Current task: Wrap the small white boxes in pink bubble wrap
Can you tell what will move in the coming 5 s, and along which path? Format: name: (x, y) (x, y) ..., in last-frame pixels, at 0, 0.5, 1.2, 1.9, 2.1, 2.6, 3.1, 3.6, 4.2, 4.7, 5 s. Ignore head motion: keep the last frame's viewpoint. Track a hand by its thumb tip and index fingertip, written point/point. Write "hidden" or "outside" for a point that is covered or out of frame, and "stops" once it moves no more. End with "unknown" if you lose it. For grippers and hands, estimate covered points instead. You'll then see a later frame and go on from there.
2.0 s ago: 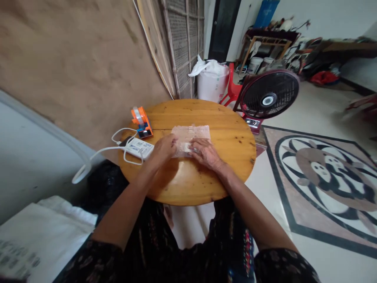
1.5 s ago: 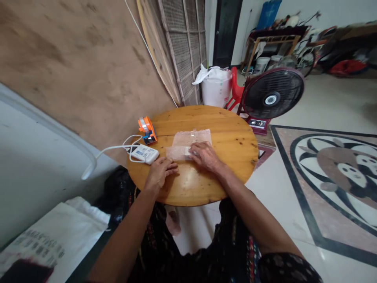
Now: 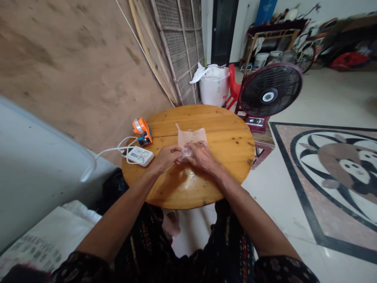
pink bubble wrap sheet: (190, 141) (188, 140) (191, 145) (189, 144) (188, 143) (182, 141) (181, 141) (181, 140) (183, 141) (187, 142) (186, 140)
left hand: (182, 154)/(183, 154) (185, 155)/(186, 156) (185, 154)/(186, 157) (184, 154)/(187, 156) (184, 154)/(187, 156) (185, 155)/(187, 156) (183, 157)/(184, 145) (180, 153)/(182, 148) (185, 151)/(183, 151) stops
right hand: (187, 158)/(184, 149) (188, 157)/(184, 143) (201, 155)/(207, 155) (201, 153)/(203, 156) (198, 151)/(200, 152) (188, 148)/(188, 152) (187, 155)/(183, 158) (183, 154)/(185, 152) (188, 152)/(185, 151) (195, 128)/(192, 131) (193, 126)/(190, 124)

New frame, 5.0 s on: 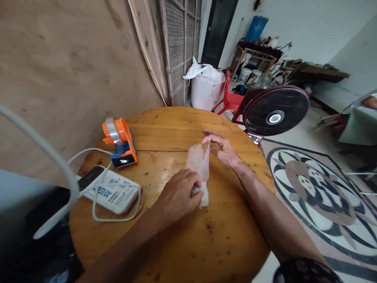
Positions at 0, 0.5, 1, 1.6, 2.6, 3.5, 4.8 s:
left hand: (196, 191)/(198, 190) (197, 190)/(198, 191) (198, 191)/(205, 178) (198, 192)/(206, 178) (198, 194)/(207, 179) (198, 193)/(207, 179) (198, 189)/(205, 180)
right hand: (207, 146)/(202, 143) (200, 148)/(202, 148) (197, 151)/(197, 141) (203, 144)/(201, 146) (200, 154)/(200, 145) (199, 150)/(202, 151) (201, 153)/(205, 151)

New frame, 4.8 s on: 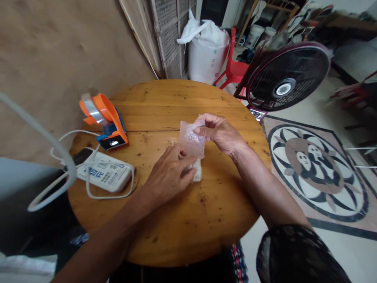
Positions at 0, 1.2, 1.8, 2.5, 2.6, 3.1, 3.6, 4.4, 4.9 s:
pink bubble wrap sheet: (192, 147) (188, 173) (183, 175) (185, 180) (185, 180) (191, 187) (198, 167) stops
left hand: (191, 168)/(198, 159) (192, 169)/(183, 172) (179, 175)/(177, 179) (186, 182)/(193, 162) (186, 180)/(194, 163) (196, 193)/(194, 178) (202, 165)/(197, 165) (204, 172)/(205, 156) (202, 166)/(200, 155)
right hand: (192, 130)/(197, 128) (192, 186)/(196, 178) (190, 189)/(189, 186) (191, 191)/(186, 191) (192, 191)/(186, 190) (194, 206)/(195, 189) (201, 180)/(205, 146) (204, 176)/(217, 138) (202, 172)/(213, 142)

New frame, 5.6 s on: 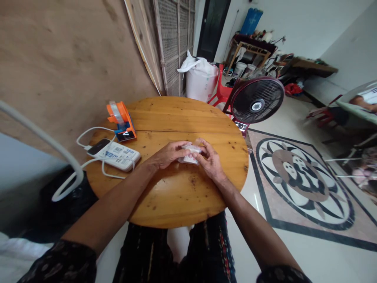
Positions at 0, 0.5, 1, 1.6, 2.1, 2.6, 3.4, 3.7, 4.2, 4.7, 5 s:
small white box: (190, 153) (191, 153) (190, 154) (190, 155) (190, 159) (192, 161) (190, 158) (189, 159) (188, 157) stops
left hand: (191, 153)/(195, 146) (193, 150)/(196, 146) (193, 152)/(197, 149) (193, 153)/(198, 148) (195, 156)/(196, 155) (195, 159)/(198, 156) (194, 154)/(195, 154) (192, 150)/(194, 153) (191, 151)/(194, 150) stops
right hand: (194, 154)/(198, 138) (194, 153)/(199, 138) (193, 154)/(200, 138) (197, 153)/(202, 137) (197, 153)/(198, 144) (201, 151)/(199, 150) (197, 153)/(194, 151) (197, 154)/(191, 151) (196, 154)/(189, 153) (197, 154)/(190, 153) (198, 155)/(193, 149)

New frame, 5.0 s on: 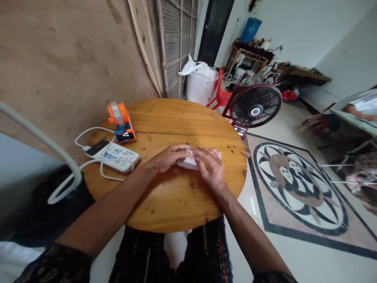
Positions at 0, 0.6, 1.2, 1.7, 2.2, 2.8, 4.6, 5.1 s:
left hand: (191, 154)/(195, 152) (191, 152)/(194, 149) (189, 152)/(194, 148) (185, 159)/(190, 141) (189, 165)/(191, 142) (188, 167)/(191, 141) unknown
right hand: (199, 159)/(193, 153) (204, 157)/(197, 151) (191, 163)/(197, 145) (188, 169)/(195, 146) (191, 166)/(193, 146) (189, 168)/(193, 145) (203, 150)/(204, 150) (202, 152)/(203, 151)

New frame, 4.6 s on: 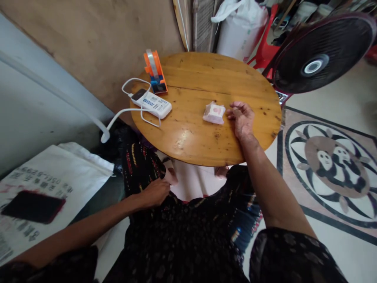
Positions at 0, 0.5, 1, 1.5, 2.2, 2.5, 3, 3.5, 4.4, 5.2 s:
right hand: (233, 105)/(234, 106) (232, 108)/(232, 106) (232, 109)/(232, 106) (229, 111)/(230, 104) (216, 121)/(220, 103) (218, 118)/(224, 100) (216, 118)/(221, 104) (216, 117)/(219, 105) (218, 112)/(216, 105) (227, 108)/(224, 108)

